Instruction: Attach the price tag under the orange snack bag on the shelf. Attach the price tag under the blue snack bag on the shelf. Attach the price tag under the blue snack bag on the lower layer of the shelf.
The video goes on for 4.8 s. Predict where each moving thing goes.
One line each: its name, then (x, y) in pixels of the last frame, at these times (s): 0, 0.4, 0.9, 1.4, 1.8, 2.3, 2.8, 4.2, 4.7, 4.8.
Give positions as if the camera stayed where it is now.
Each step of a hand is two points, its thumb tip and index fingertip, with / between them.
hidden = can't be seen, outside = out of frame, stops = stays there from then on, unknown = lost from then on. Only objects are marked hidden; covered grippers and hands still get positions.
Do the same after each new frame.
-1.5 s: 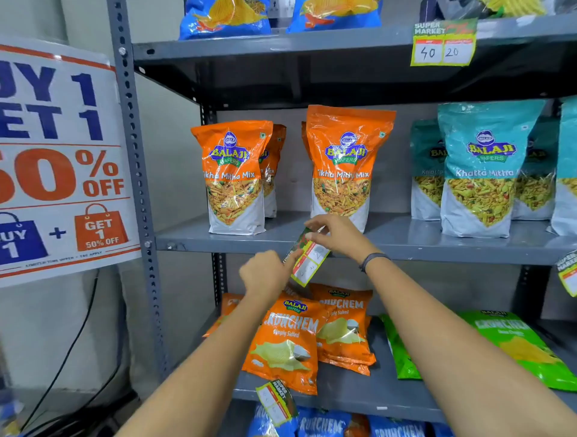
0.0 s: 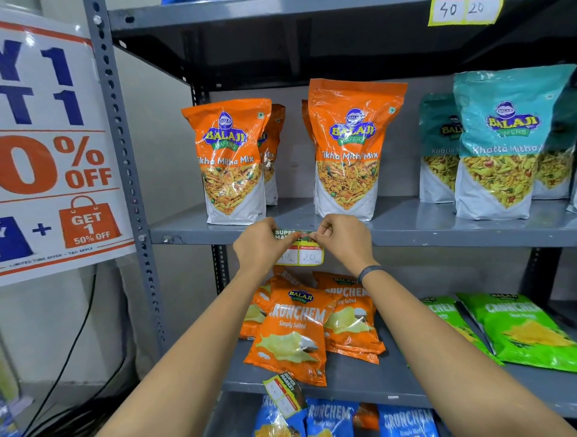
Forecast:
yellow-edged price tag: (299, 250) (314, 250) (292, 252) stops
yellow-edged price tag: hidden hidden (527, 423) (527, 423) (527, 423) (527, 423) (527, 423) (539, 433) (538, 433) (536, 430)
left hand: (299, 229)/(275, 235) (309, 231)/(294, 214) (557, 252)/(539, 259) outside outside outside/(569, 251) outside (529, 397)/(514, 395) (514, 422)/(503, 420) (513, 424)/(503, 421)
right hand: (312, 232)/(320, 236) (344, 229)/(350, 229) outside outside outside outside outside (543, 419)/(549, 430) (547, 416)/(555, 423) (543, 412)/(554, 419)

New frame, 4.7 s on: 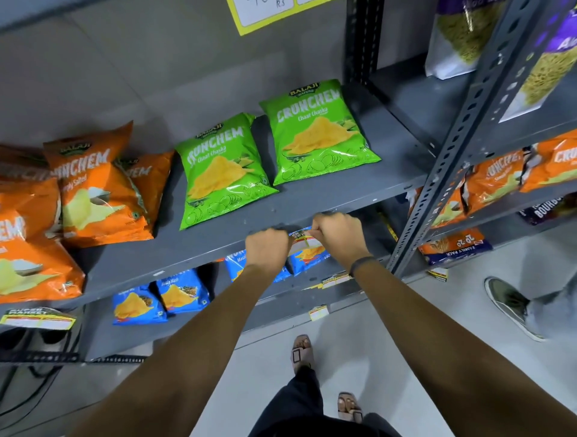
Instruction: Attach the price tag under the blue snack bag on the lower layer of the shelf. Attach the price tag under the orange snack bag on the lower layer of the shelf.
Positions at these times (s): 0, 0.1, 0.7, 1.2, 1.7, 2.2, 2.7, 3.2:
yellow-edged price tag: (305, 241) (303, 240) (305, 233) (299, 235) (292, 237) stops
yellow-edged price tag: (38, 318) (38, 318) (38, 318) (38, 318) (44, 316) (49, 326) (61, 326) (51, 322)
left hand: (282, 243)/(275, 244) (281, 245)/(276, 244) (292, 224)/(272, 226) (227, 237)/(215, 248) (14, 311)/(10, 309) (31, 306)/(32, 309) (36, 320)/(39, 320) (39, 312)/(17, 330)
right hand: (310, 226)/(318, 228) (306, 224)/(318, 226) (307, 219)/(319, 220) (272, 235)/(273, 225) (76, 321)/(93, 313) (60, 314)/(57, 326) (73, 308)/(87, 311) (69, 305)/(80, 308)

